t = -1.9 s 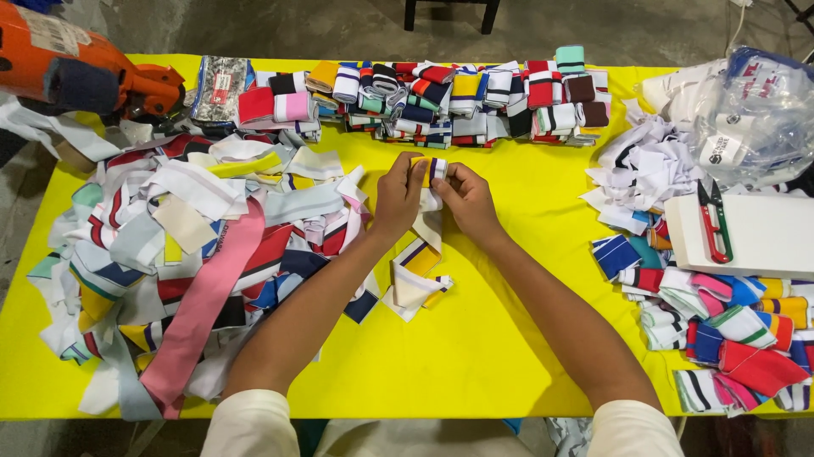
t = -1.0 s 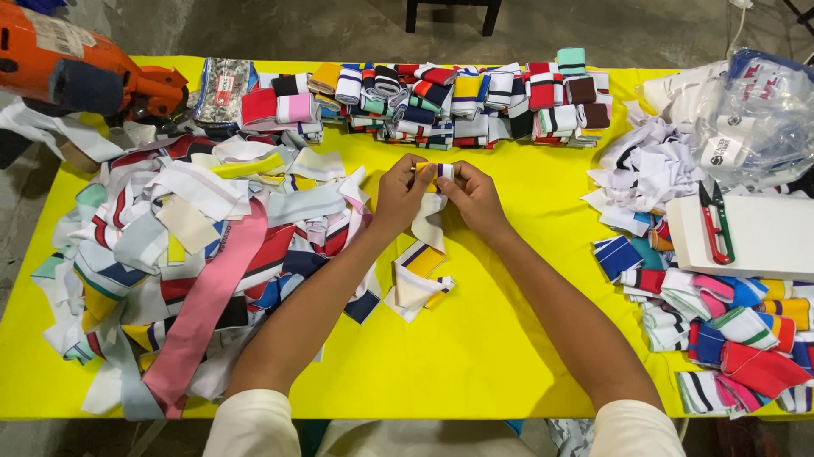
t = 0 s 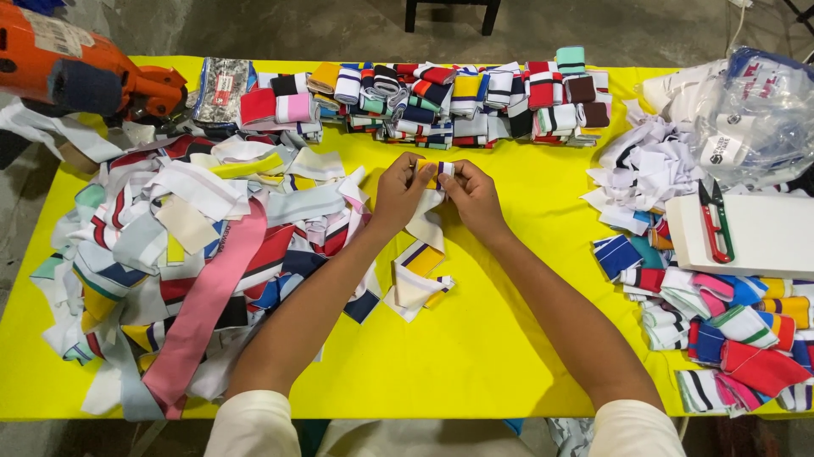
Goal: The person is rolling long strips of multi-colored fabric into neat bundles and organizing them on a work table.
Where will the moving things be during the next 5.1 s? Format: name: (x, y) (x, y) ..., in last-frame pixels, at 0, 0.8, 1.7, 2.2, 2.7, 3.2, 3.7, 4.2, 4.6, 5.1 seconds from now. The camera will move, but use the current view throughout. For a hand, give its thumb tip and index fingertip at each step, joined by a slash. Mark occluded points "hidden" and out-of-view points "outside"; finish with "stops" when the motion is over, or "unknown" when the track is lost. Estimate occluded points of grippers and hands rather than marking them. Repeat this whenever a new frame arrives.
left hand: (432, 160)/(430, 165) (431, 170)/(434, 160) (427, 169)/(432, 168) (436, 174)/(444, 173) (432, 169)/(433, 175) (432, 167)/(435, 165) (431, 162)/(434, 164) (434, 154)/(438, 159) (431, 172)/(433, 170) (418, 168)/(430, 170)
right hand: (446, 177)/(438, 175) (452, 174)/(451, 162) (458, 168)/(462, 141) (441, 179)/(459, 132) (446, 174)/(445, 172) (440, 182)/(438, 176) (441, 178)/(437, 175) (443, 172)/(440, 168) (442, 180)/(439, 176) (439, 180)/(437, 175)

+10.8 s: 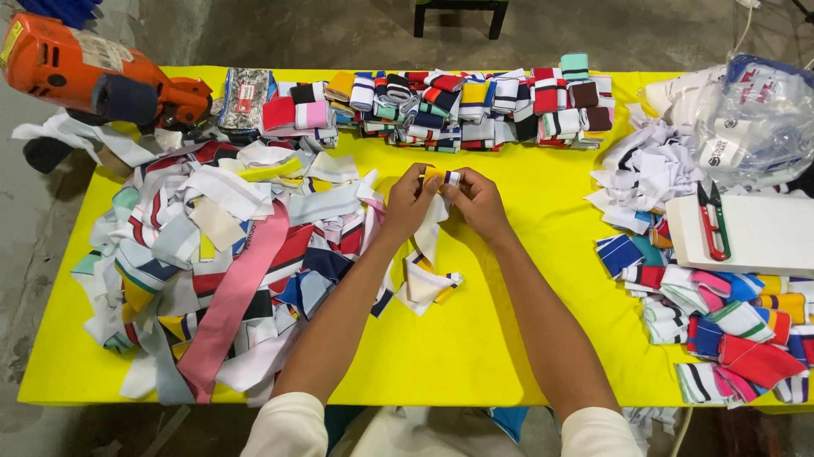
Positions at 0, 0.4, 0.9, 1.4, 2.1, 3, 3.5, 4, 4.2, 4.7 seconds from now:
right hand: (446, 189)/(443, 185) (447, 188)/(444, 178) (462, 186)/(451, 175) (447, 180)/(452, 157) (448, 178)/(442, 166) (453, 177)/(445, 173) (453, 178)/(449, 170) (455, 180)/(450, 170) (462, 176)/(455, 170) (446, 181)/(454, 156)

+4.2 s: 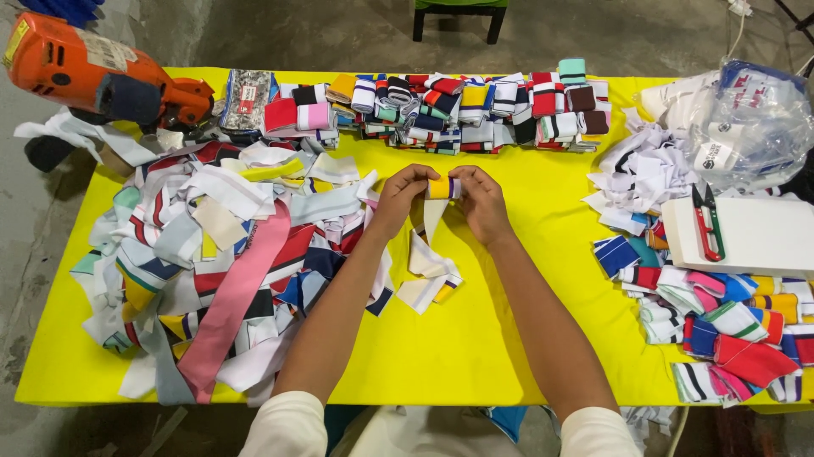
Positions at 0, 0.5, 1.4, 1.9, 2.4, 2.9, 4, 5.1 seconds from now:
yellow, navy and white striped fabric strip: (440, 190) (435, 182) (427, 168) (407, 144) (342, 131) (327, 136) (432, 185) (436, 177)
left hand: (423, 180)/(436, 175) (427, 177)/(436, 173) (421, 153)/(428, 145) (384, 127)/(389, 116) (296, 114)/(296, 103) (262, 116)/(249, 108) (432, 168)/(438, 161) (433, 176)/(433, 166)
right hand: (462, 177)/(455, 172) (446, 182)/(455, 158) (425, 197)/(422, 181) (430, 226)/(411, 222) (444, 235)/(445, 225) (502, 210)/(500, 189) (461, 176)/(466, 158) (441, 182)/(439, 176)

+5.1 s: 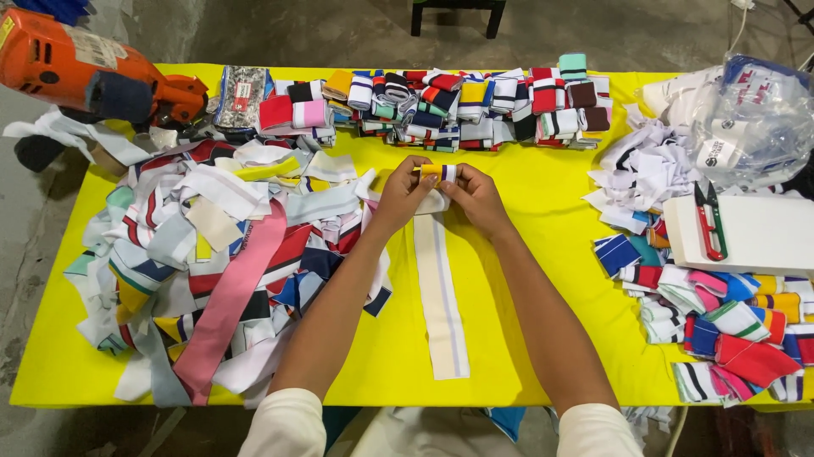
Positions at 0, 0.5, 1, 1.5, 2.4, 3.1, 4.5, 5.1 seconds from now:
right hand: (442, 183)/(439, 177) (444, 184)/(440, 177) (447, 183)/(444, 172) (447, 183)/(440, 174) (432, 185)/(452, 146) (442, 182)/(434, 182) (449, 182)/(443, 172) (448, 182)/(442, 168)

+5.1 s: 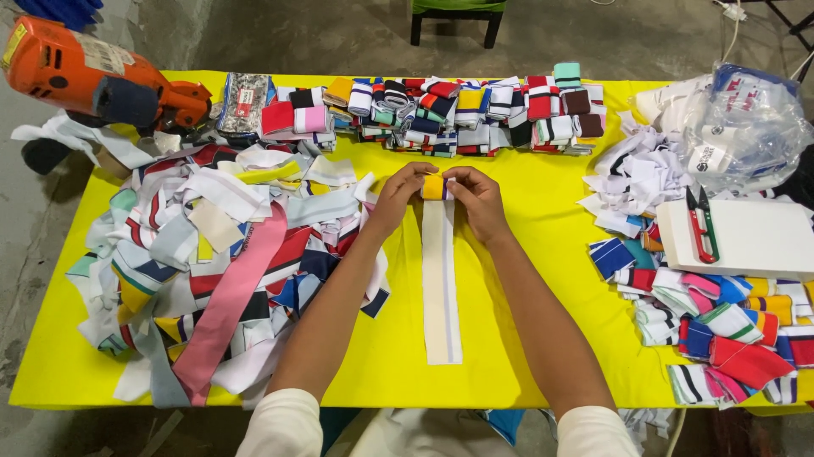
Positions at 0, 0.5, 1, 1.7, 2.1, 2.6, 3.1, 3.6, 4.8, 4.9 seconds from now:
left hand: (420, 181)/(437, 168) (425, 178)/(435, 178) (439, 186)/(433, 156) (420, 176)/(427, 171) (428, 183)/(431, 172) (421, 184)/(435, 177) (433, 180)/(436, 177) (432, 176)/(436, 170) (437, 179)/(437, 169) (441, 182)/(438, 173)

